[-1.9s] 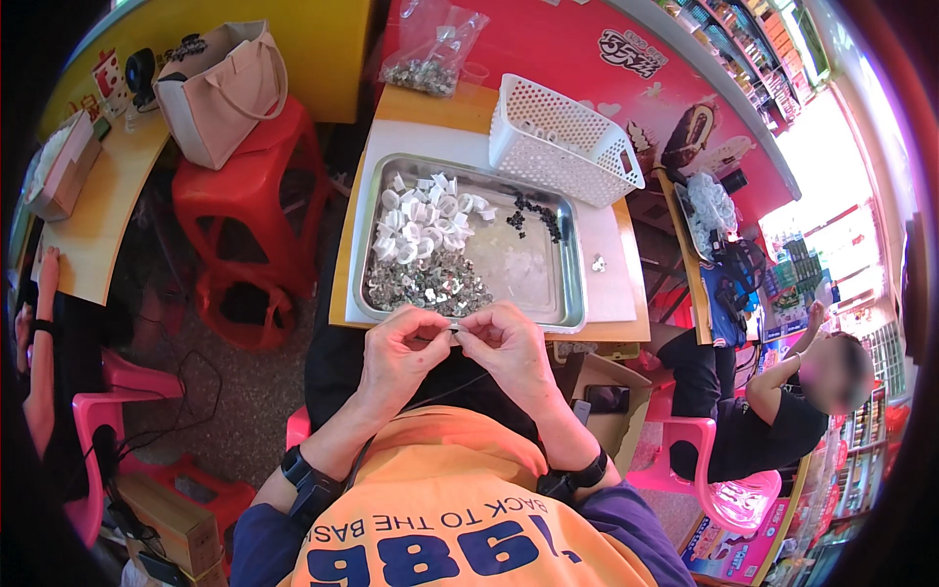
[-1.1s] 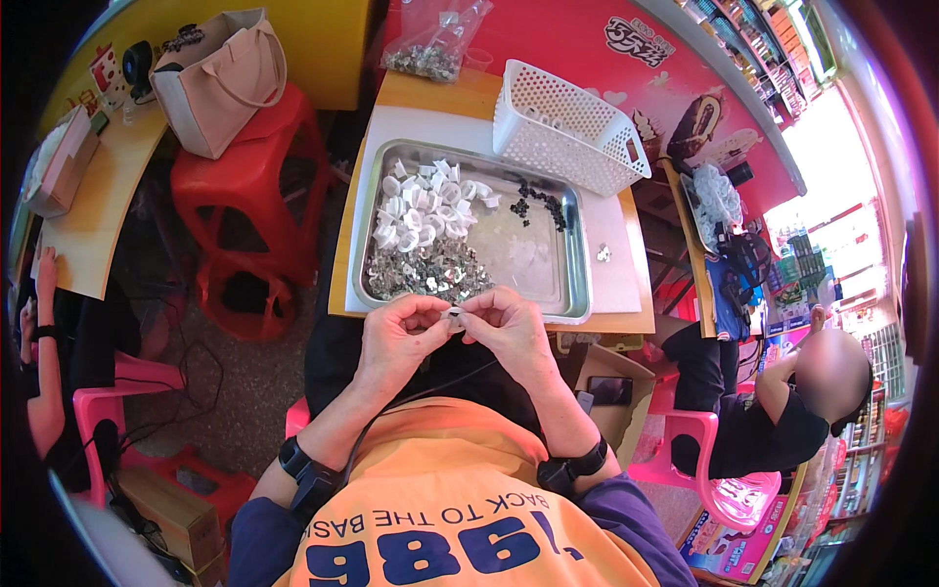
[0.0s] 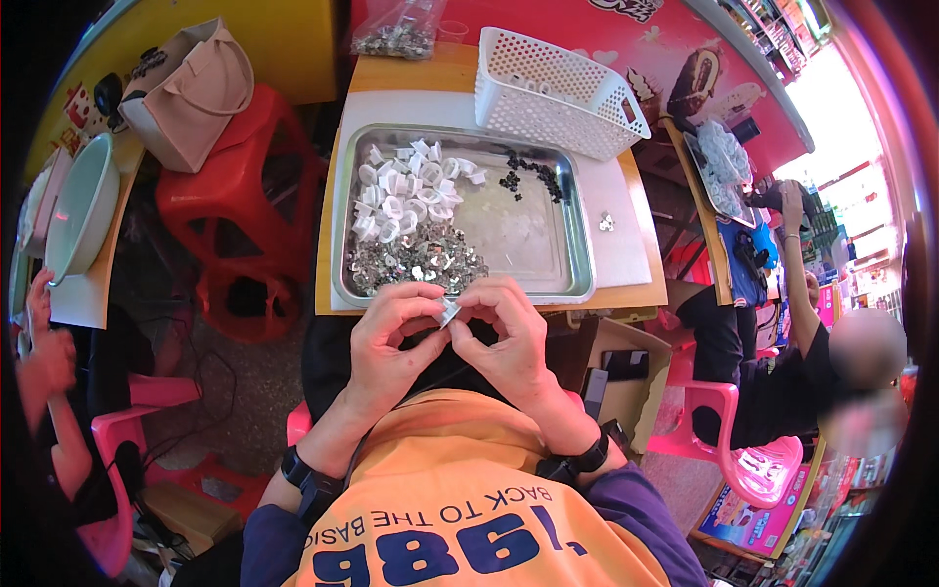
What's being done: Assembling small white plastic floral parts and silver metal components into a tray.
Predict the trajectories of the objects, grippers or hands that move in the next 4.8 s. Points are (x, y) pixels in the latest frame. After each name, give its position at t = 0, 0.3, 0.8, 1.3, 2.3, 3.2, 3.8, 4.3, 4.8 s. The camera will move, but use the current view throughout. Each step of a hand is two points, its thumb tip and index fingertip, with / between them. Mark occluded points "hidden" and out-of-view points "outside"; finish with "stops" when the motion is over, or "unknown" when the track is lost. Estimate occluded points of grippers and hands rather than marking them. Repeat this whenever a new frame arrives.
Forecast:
white plastic socket piece: (449, 311) (457, 321) (461, 335) (477, 316) hidden hidden hidden hidden hidden
white plastic socket piece: hidden hidden hidden hidden (484, 226) (484, 384) (465, 367) (458, 369) (447, 297)
left hand: (444, 330)/(442, 304) (447, 348)/(449, 318) (458, 356)/(435, 284) (446, 337)/(424, 258) (427, 267)/(444, 250) (470, 377)/(487, 367) (444, 351)/(464, 351) (436, 355)/(455, 352) (424, 289)/(440, 280)
right hand: (454, 321)/(463, 297) (462, 328)/(468, 305) (469, 339)/(474, 317) (484, 312)/(486, 295) (491, 242)/(491, 208) (481, 266)/(477, 244) (530, 235)/(527, 221) (484, 192)/(484, 186) (516, 231)/(504, 225)

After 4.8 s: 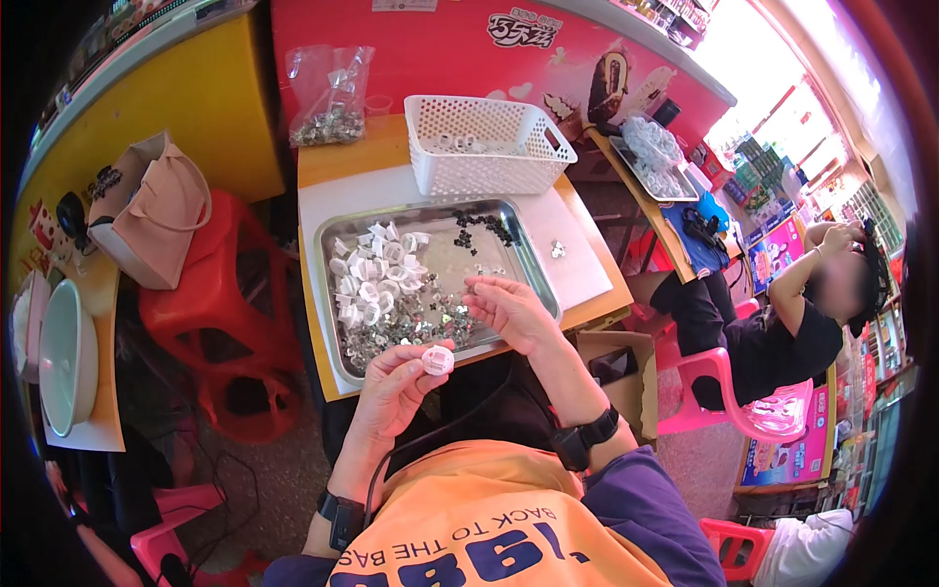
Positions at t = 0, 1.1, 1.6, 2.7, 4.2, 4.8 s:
white plastic socket piece: (437, 360) (437, 358) (436, 357) (431, 357) (422, 348) (428, 350)
small silver metal clip: (468, 292) (446, 358) (442, 358) hidden hidden hidden
left hand: (416, 358)/(427, 346) (421, 359)/(429, 340) (419, 356)/(431, 339) (424, 358)/(432, 347) (407, 350)/(419, 329) (409, 352)/(423, 332)
right hand: (479, 284)/(467, 281) (457, 359)/(453, 350) (455, 367)/(450, 356) (447, 375)/(446, 362) (454, 287)/(451, 266) (478, 254)/(476, 248)

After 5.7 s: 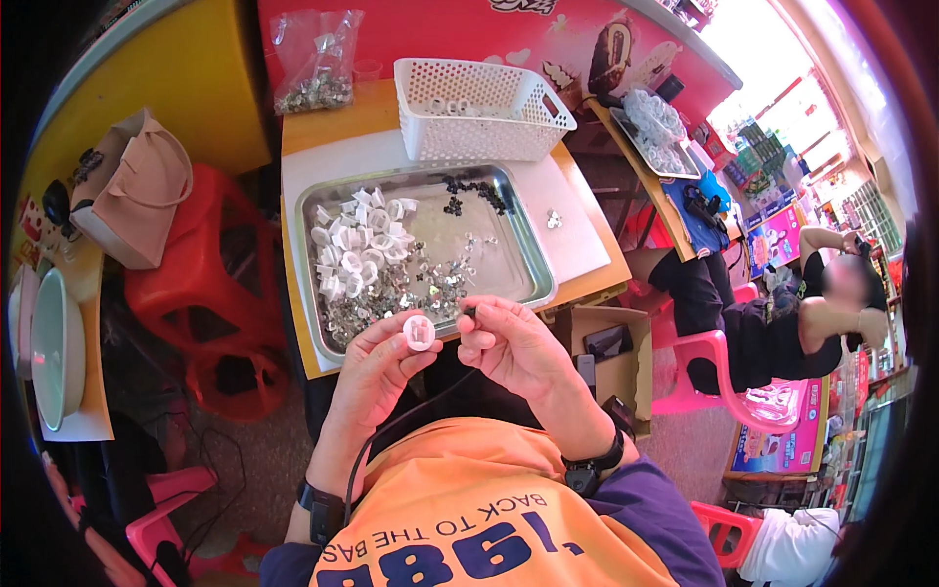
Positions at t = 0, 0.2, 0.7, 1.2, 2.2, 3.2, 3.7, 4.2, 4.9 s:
white plastic socket piece: (418, 332) (419, 335) (419, 335) (425, 336) (427, 356) (443, 356) (438, 341) (440, 345) (438, 337)
small black plastic insert: (469, 311) (461, 313) (461, 317) (459, 324) (430, 351) (441, 352) hidden hidden (441, 333)
left hand: (399, 331)/(415, 311) (397, 332)/(415, 314) (396, 330)/(414, 318) (401, 332)/(418, 320) (405, 338)/(428, 338) (427, 341)/(441, 338) (434, 350)/(434, 336) (430, 349)/(431, 339) (436, 350)/(434, 322)
right hand: (486, 304)/(465, 297) (479, 305)/(462, 298) (477, 315)/(461, 308) (474, 326)/(461, 313) (447, 356)/(447, 348) (448, 354)/(449, 342) (450, 344)/(454, 334) (448, 348)/(455, 338) (447, 336)/(451, 320)

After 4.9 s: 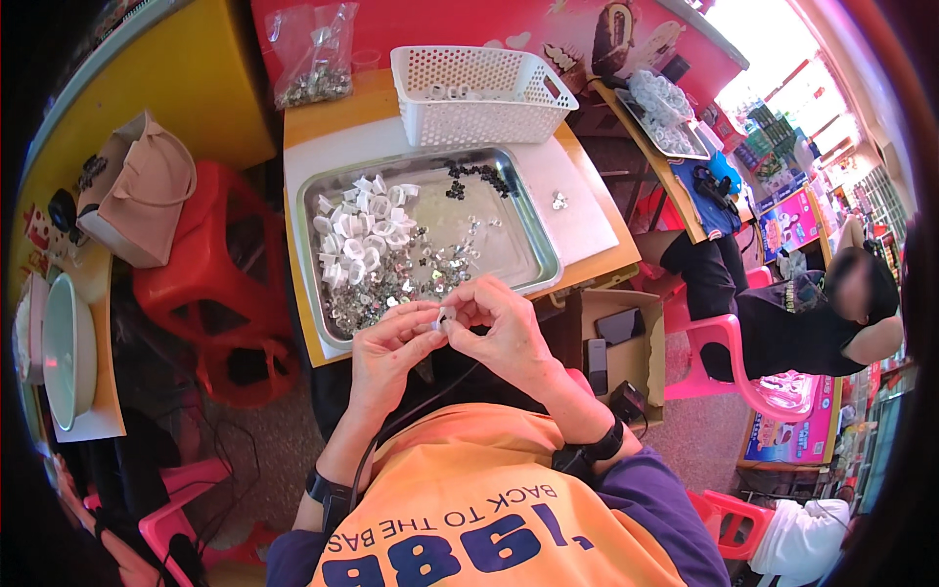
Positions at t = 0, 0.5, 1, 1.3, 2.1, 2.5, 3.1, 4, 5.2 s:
white plastic socket piece: (440, 321) (448, 321) (491, 169) hidden hidden hidden hidden hidden hidden
small silver metal clip: hidden hidden hidden hidden hidden hidden (491, 228) (440, 309) (453, 298)
left hand: (438, 335)/(436, 306) (443, 335)/(444, 316) (421, 324)/(420, 288) (409, 317)/(418, 287) (401, 307)/(417, 291) (417, 317)/(424, 299) (399, 316)/(412, 290) stops
right hand: (449, 320)/(453, 304) (453, 320)/(461, 307) (497, 163)/(497, 160) (494, 61)/(501, 51) (437, 323)/(431, 308) (455, 316)/(452, 301) (495, 228)/(494, 224) (451, 300)/(441, 297) (462, 303)/(456, 295)

